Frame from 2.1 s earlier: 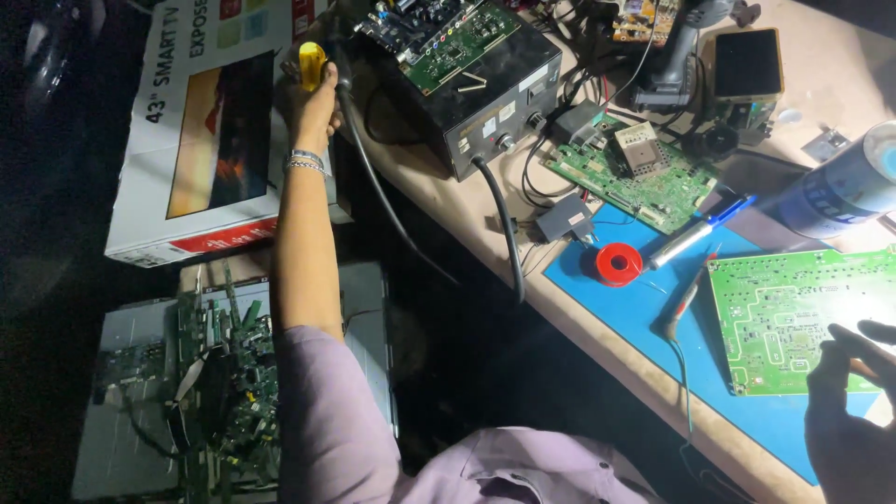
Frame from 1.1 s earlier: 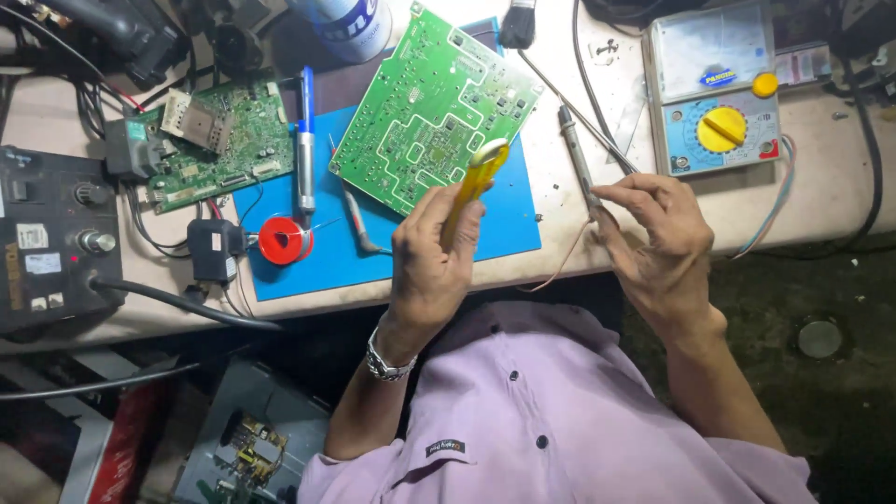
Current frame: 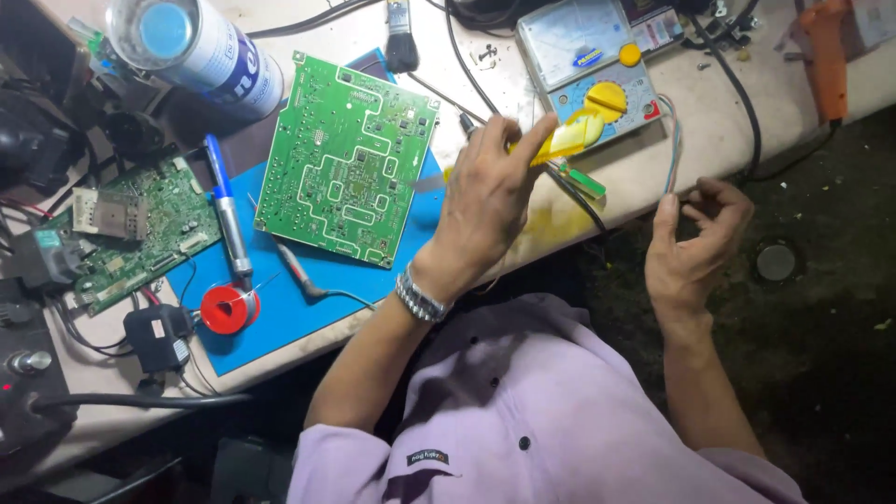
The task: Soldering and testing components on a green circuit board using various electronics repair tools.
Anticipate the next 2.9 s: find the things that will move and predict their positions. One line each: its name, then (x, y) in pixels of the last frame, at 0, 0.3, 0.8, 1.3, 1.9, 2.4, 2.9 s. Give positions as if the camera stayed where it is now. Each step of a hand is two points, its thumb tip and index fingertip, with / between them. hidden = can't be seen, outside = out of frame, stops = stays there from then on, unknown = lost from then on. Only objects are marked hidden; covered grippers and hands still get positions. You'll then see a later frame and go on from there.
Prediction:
yellow utility knife: (539, 146) (634, 132) (212, 195) (165, 193) stops
red-tipped multimeter probe: (294, 267) (294, 267) (294, 267) (293, 292) (291, 324) (307, 285) (290, 274)
black-tipped multimeter probe: (469, 129) (469, 129) (469, 129) (469, 129) (509, 182) (409, 231) (359, 247)
left hand: (392, 148)/(399, 163) (421, 109)/(431, 133) (29, 259)/(33, 280) (132, 309)/(140, 325) (165, 333)/(167, 346) (196, 307)/(190, 321) (154, 288)/(146, 306)
right hand: (788, 211)/(782, 223) (713, 233)/(710, 243) (668, 226)/(666, 238) (656, 263)/(651, 276) (632, 165)/(622, 181) (542, 192)/(525, 210) (490, 213)/(468, 233)

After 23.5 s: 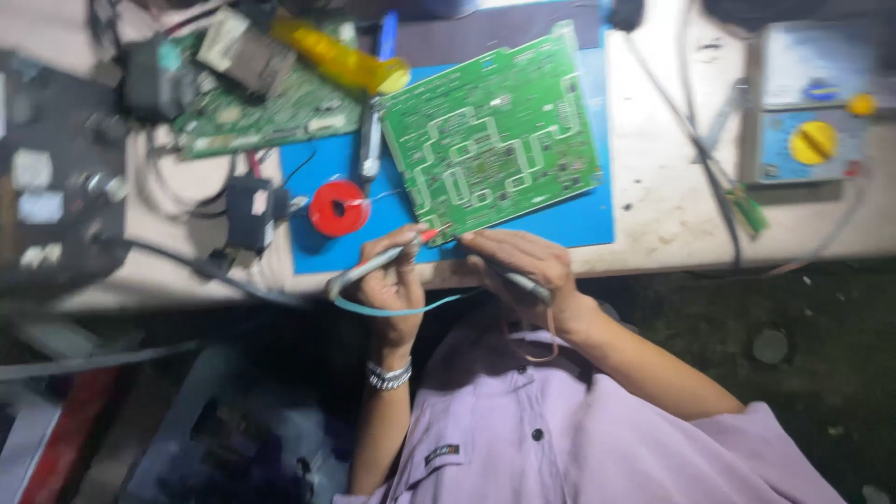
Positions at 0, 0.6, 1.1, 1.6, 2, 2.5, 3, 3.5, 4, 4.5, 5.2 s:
green circuit board with white outlines: (490, 140) (490, 140) (490, 140) (490, 140) (490, 140) (505, 149) (561, 131) (580, 130) (580, 130) (583, 128) (608, 36)
red-tipped multimeter probe: (381, 259) (383, 256) (384, 254) (394, 255) (372, 239) (395, 249) (452, 233) (448, 302) (416, 220) (373, 204) (373, 204)
black-tipped multimeter probe: (511, 277) (516, 277) (520, 277) (516, 276) (647, 164) (626, 144) (684, 100) (714, 200) (661, 262) (662, 250) (768, 178)

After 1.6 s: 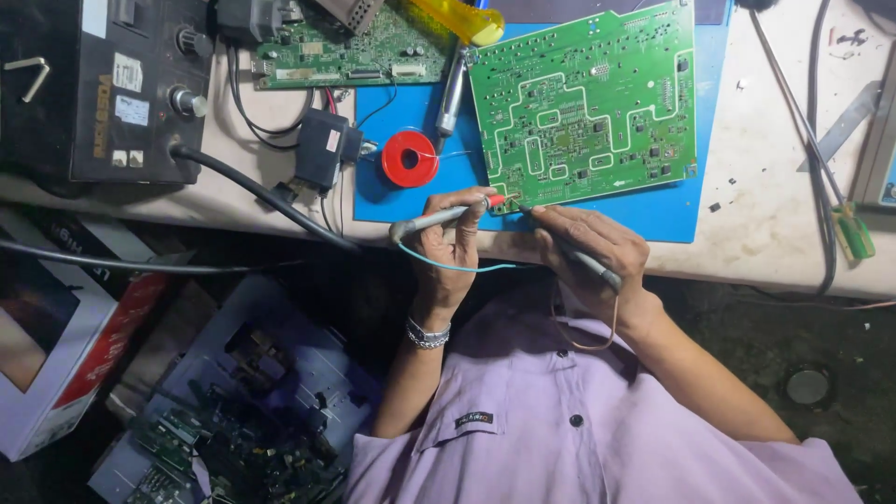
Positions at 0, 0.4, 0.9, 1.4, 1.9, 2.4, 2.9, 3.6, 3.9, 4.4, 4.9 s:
green circuit board with white outlines: (581, 109) (581, 109) (592, 119) (661, 107) (683, 108) (683, 108) (688, 107) (740, 4) outside (679, 126) (579, 211)
red-tipped multimeter probe: (447, 216) (429, 195) (450, 209) (512, 201) (496, 271) (483, 180) (443, 156) (443, 156) (443, 156) hidden hidden
black-tipped multimeter probe: (578, 255) (744, 158) (724, 133) (803, 93) (814, 209) (743, 265) (742, 253) outside outside outside (726, 280)
left hand: (377, 212)/(383, 223) (352, 206)/(358, 218) (379, 182)/(391, 197) (470, 183)/(490, 202) (417, 237)/(437, 254) (433, 95)/(461, 115) (518, 75)/(555, 95) outside outside (442, 66)/(470, 84) (423, 69)/(458, 76)
right hand: (689, 219)/(682, 232) (851, 142)/(844, 158) (854, 122)/(853, 138) outside outside (877, 275)/(890, 287) (860, 265)/(869, 275) outside outside outside (847, 269)/(875, 272)

